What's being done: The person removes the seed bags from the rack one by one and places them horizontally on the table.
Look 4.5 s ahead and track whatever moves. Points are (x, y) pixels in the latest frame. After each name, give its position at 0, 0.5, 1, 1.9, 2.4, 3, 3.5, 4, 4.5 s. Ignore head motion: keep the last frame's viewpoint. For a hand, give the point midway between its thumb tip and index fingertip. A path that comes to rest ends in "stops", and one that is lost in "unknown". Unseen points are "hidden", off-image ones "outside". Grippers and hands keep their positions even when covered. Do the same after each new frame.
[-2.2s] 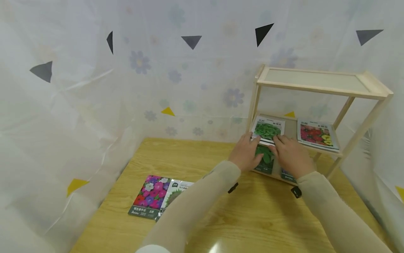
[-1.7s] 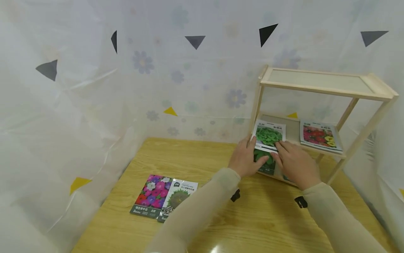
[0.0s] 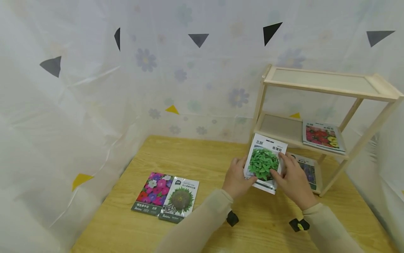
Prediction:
white seed packet with green mint picture: (264, 162) (257, 167) (245, 174) (225, 186) (217, 196) (215, 203) (212, 204) stops
left hand: (255, 165) (248, 169) (236, 176) (220, 195) (212, 206) (210, 215) (207, 215) (206, 214) (206, 212)
right hand: (276, 163) (270, 165) (256, 171) (234, 180) (225, 190) (223, 198) (220, 199) stops

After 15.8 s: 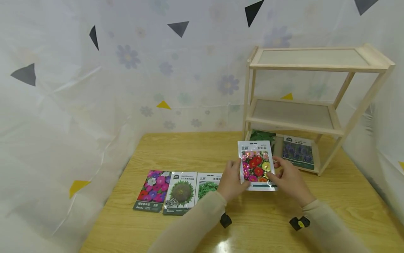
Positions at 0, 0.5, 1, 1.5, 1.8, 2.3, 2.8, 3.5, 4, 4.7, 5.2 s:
white seed packet with red and yellow flowers: (256, 166) (248, 179) (245, 188) (242, 192) (242, 194) (241, 196) (241, 196) (241, 196) (241, 196) (242, 200) (242, 200)
left hand: (248, 169) (247, 190) (244, 202) (240, 212) (239, 213) (238, 214) (238, 213) (238, 212) (238, 211) (257, 183) (265, 159)
right hand: (270, 166) (261, 178) (257, 187) (254, 190) (252, 192) (252, 193) (251, 193) (251, 193) (251, 193) (262, 171) (270, 148)

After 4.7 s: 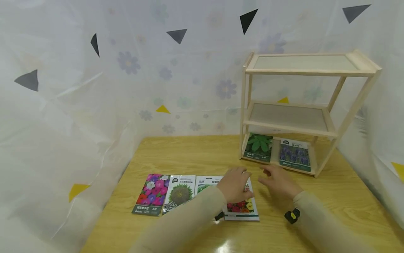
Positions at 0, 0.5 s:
left hand: (254, 184) (262, 161)
right hand: (260, 173) (267, 150)

